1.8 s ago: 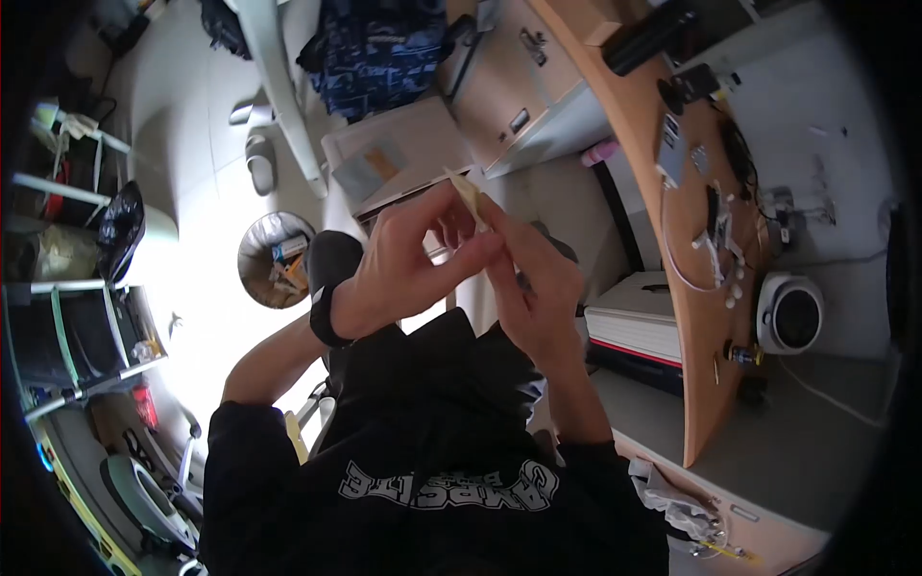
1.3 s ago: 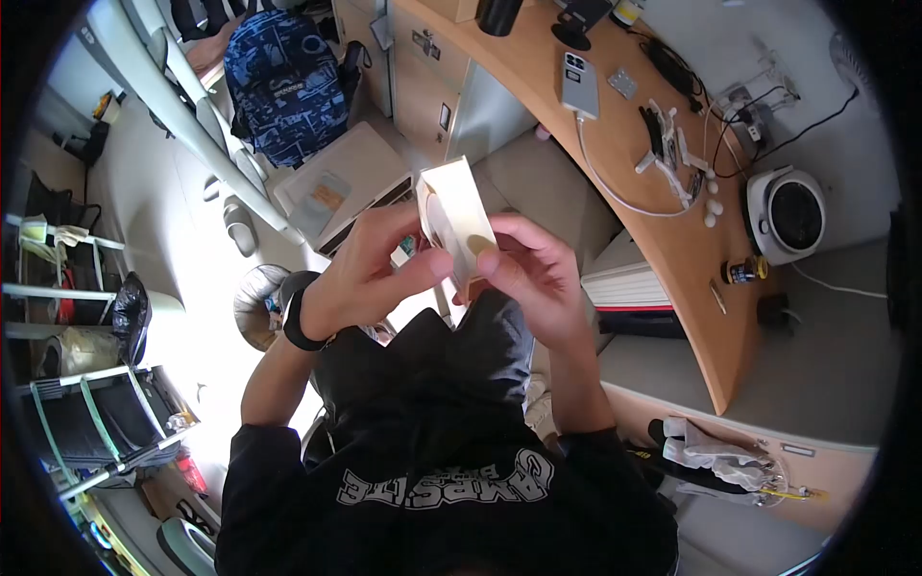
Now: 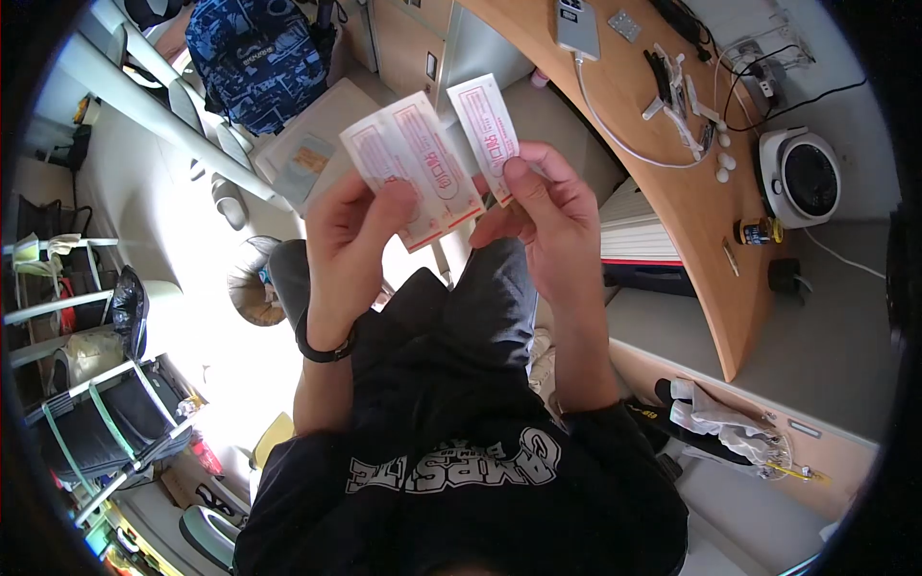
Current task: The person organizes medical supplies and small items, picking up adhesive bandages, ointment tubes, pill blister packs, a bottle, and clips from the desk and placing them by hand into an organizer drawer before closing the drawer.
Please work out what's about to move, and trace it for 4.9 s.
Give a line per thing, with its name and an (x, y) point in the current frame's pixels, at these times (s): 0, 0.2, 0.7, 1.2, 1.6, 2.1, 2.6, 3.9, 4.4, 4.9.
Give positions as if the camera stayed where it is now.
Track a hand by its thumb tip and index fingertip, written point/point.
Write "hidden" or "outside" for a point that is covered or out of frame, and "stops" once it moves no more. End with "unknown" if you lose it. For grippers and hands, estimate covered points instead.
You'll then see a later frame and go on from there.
strip of red-printed bandage packets: (412, 170) (390, 177) (396, 226) (376, 231) (373, 237) (376, 241) (359, 150) (339, 149) (414, 187) (409, 167)
narrow red-printed bandage wrapper: (486, 132) (501, 134) (503, 158) (527, 161) (522, 159) (528, 161) (548, 205) (517, 158) (448, 162) (435, 148)
left hand: (402, 192)/(414, 167) (375, 199)/(386, 169) (355, 241)/(393, 211) (364, 226)/(404, 210) (366, 230)/(394, 225) (369, 237)/(403, 217) (345, 158)/(348, 133) (312, 150)/(324, 136) (432, 183)/(440, 178) (381, 153)/(392, 155)
right hand: (523, 165)/(495, 151) (536, 164)/(503, 153) (537, 189)/(505, 173) (549, 200)/(522, 183) (547, 200)/(516, 182) (550, 201)/(519, 183) (550, 243)/(557, 216) (533, 200)/(522, 176) (483, 210)/(481, 195) (516, 192)/(509, 182)

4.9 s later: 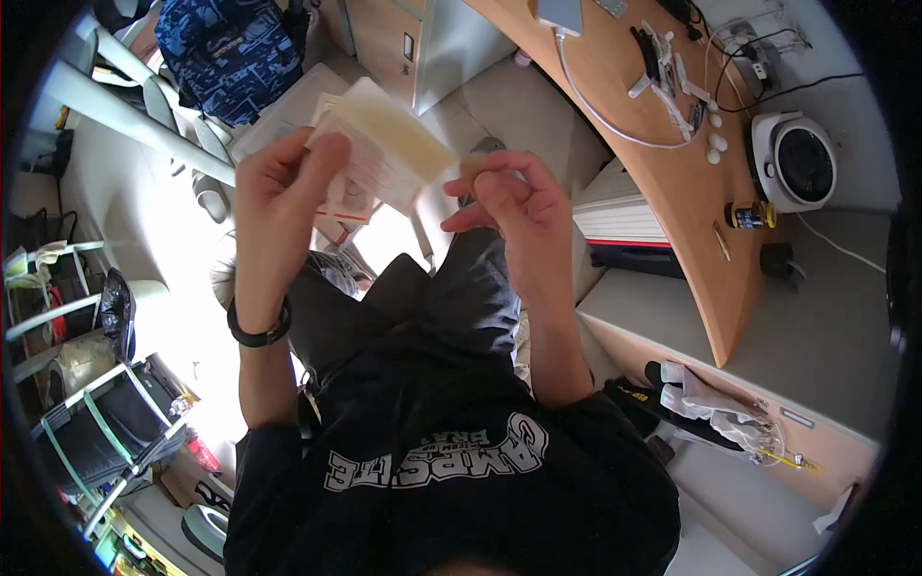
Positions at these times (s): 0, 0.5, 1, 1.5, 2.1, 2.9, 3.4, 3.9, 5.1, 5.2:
strip of red-printed bandage packets: (369, 156) (370, 161) (378, 174) (362, 206) (407, 145) (374, 149) (369, 154) (375, 193) (360, 174) (356, 172)
narrow red-printed bandage wrapper: (396, 132) (398, 133) (407, 148) (405, 172) (421, 137) (394, 145) (378, 152) hidden hidden hidden
tan adhesive bandage with rounded ends: (473, 168) (583, 184) (591, 184) (425, 187) hidden hidden hidden hidden hidden hidden
left hand: (336, 142)/(351, 143) (331, 142)/(344, 145) (342, 166)/(353, 153) (357, 183)/(371, 180) (408, 137)/(410, 138) (364, 157)/(358, 127) (352, 169)/(364, 151) (372, 201)/(374, 196) (332, 246)/(337, 242) (336, 247)/(336, 240)
right hand: (486, 177)/(479, 166) (582, 180)/(583, 185) (580, 192)/(579, 189) (445, 194)/(448, 177) (436, 141)/(438, 121) (403, 158)/(405, 154) (387, 160)/(393, 164) (392, 202)/(390, 197) (366, 191)/(368, 187) (364, 191)/(365, 186)

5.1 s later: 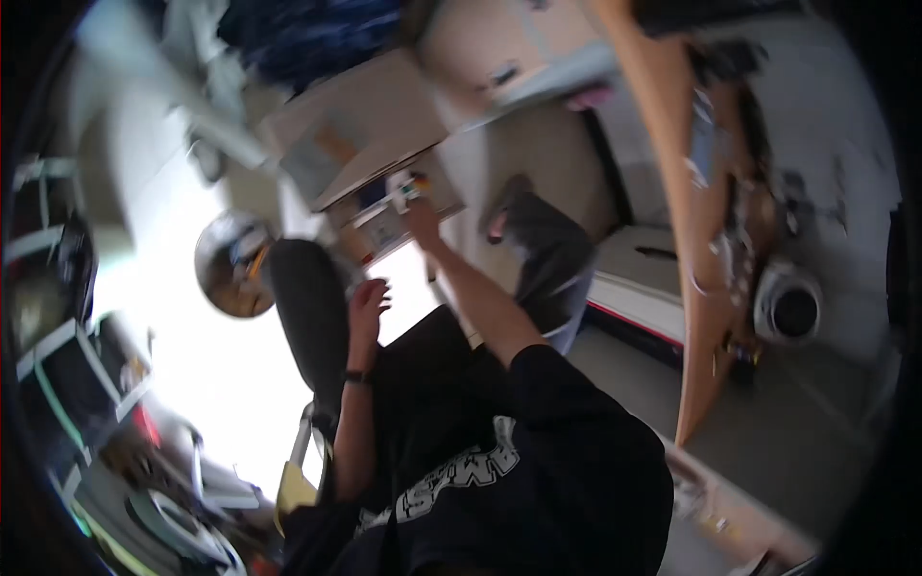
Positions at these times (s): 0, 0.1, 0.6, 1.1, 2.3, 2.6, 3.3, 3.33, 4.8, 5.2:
loose beige adhesive bandage: (749, 245) (749, 245) (749, 245) hidden (540, 262) (521, 290) (465, 284) (467, 291) hidden hidden
left hand: (380, 287)/(384, 281) (383, 288)/(383, 277) (549, 283)/(577, 282) (510, 336)/(537, 333) (620, 385)/(632, 347) (540, 412)/(574, 420) (498, 356)/(500, 346) (502, 358)/(506, 350) (533, 238)/(524, 236) (269, 264)/(260, 264)
right hand: (405, 211)/(407, 206) (406, 213)/(407, 207) (517, 340)/(525, 315) (758, 253)/(764, 239) (632, 371)/(627, 357) (592, 362)/(593, 342) (535, 373)/(517, 350) (535, 365)/(519, 344) (761, 281)/(755, 272) (738, 238)/(736, 238)

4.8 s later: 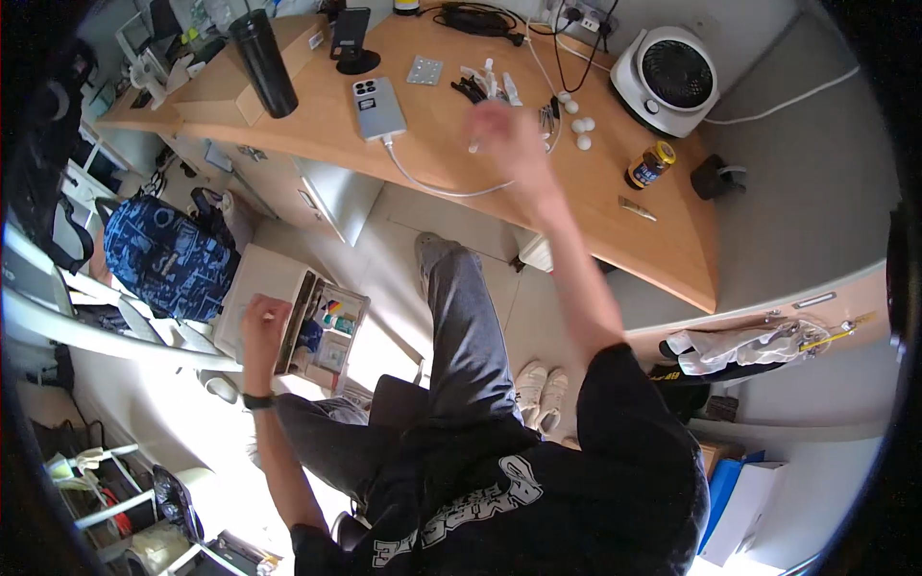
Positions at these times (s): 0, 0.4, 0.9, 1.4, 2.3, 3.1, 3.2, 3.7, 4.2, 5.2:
white and blue ointment tube: (474, 145) (474, 145) (474, 145) (476, 132) (330, 251) (336, 318) (332, 323) (331, 326) (331, 326) (353, 300)
white and blue ointment tube: (503, 127) (503, 127) hidden hidden (375, 259) (368, 284) (366, 282) (368, 267) (368, 265) (357, 298)
left hand: (286, 307)/(284, 310) (247, 416)/(243, 419) (267, 457)/(269, 462) (261, 439)/(254, 434) (299, 286)/(310, 276) (306, 305)/(310, 298) (305, 306)/(308, 301) (314, 305)/(316, 302) (324, 302)/(325, 304) (335, 286)/(351, 286)
right hand: (481, 124)/(474, 125) (498, 111)/(505, 110) (490, 128)/(499, 138) (474, 131)/(488, 144) (353, 259)/(344, 260) (334, 327)/(317, 315) (328, 332)/(308, 316) (323, 332)/(304, 314) (325, 330)/(305, 313) (346, 301)/(340, 309)

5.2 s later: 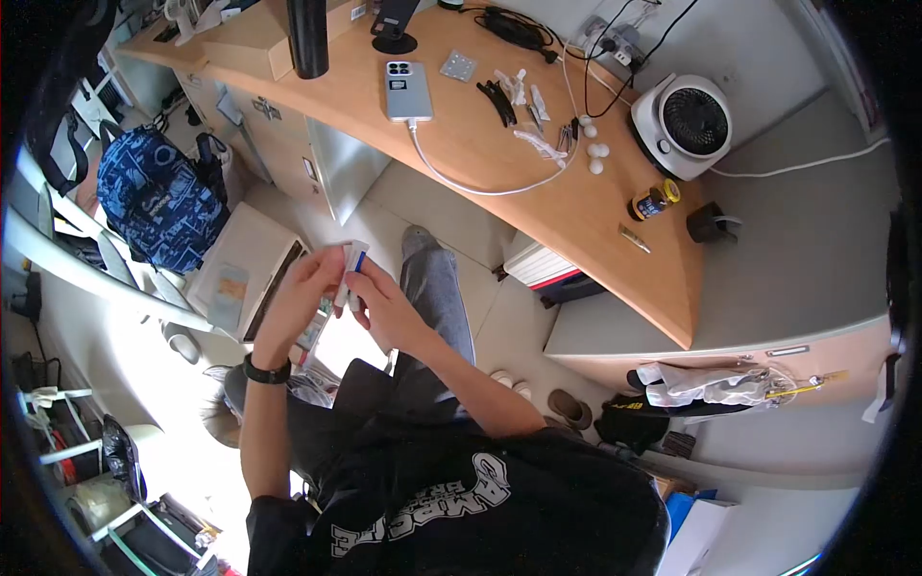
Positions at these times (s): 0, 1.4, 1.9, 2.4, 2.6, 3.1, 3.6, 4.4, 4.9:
white and blue ointment tube: (354, 274) (286, 339) (291, 324) (303, 336) (307, 336) (294, 320) (285, 335) (288, 326) (288, 326)
white and blue ointment tube: (344, 276) (283, 339) (288, 325) (301, 337) (305, 337) (293, 321) (285, 336) (288, 327) (288, 327)
slim white ointment tube: (539, 102) (538, 95) (406, 192) (326, 350) (319, 345) (297, 321) (287, 335) (289, 326) (289, 326)
left hand: (342, 256)/(356, 259) (277, 320)/(291, 326) (282, 315)/(301, 319) (306, 337)/(307, 331) (310, 341)/(301, 328) (308, 369)/(304, 364) stops
right hand: (348, 273)/(338, 281) (540, 100)/(550, 102) (419, 165)/(411, 159) (313, 329)/(311, 335) (305, 331)/(306, 337) (286, 307)/(290, 310) (281, 326)/(290, 327) (303, 302)/(301, 298) (300, 299)/(294, 293)

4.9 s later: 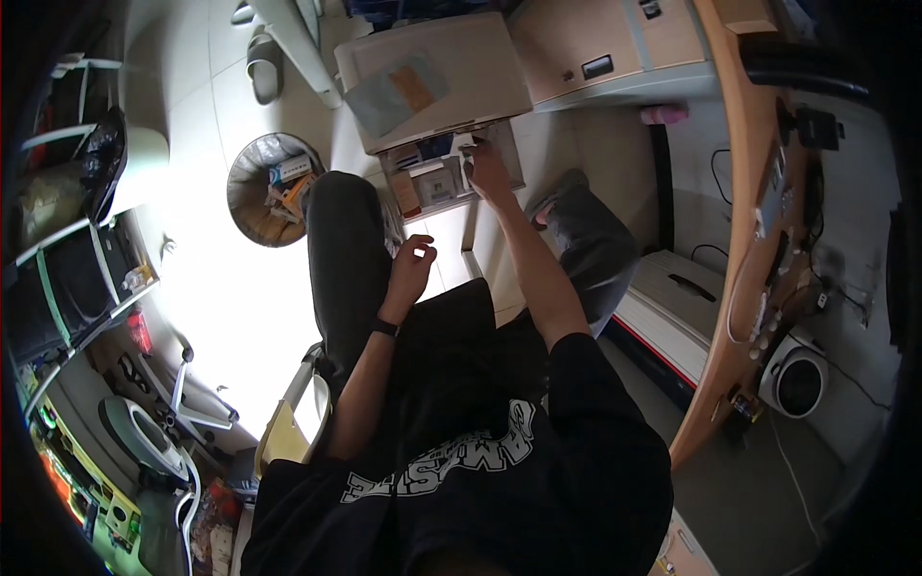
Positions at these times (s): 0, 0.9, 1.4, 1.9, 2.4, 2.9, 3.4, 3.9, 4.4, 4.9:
silver pill blister pack: (787, 200) (787, 200) (791, 195) (805, 214) (792, 324) (773, 304) (652, 322) (531, 311) (534, 306) (534, 299)
left hand: (431, 252)/(430, 242) (622, 360)/(642, 322) (510, 290)/(509, 264) (555, 392)/(559, 359) unknown
right hand: (469, 161)/(467, 148) (623, 345)/(623, 303) (803, 219)/(805, 219) (828, 266)/(828, 252) (810, 426)/(825, 398) (808, 430)/(824, 394) (706, 465)/(725, 431) (563, 428)/(580, 379) (568, 412)/(583, 360) (569, 405)/(584, 353)

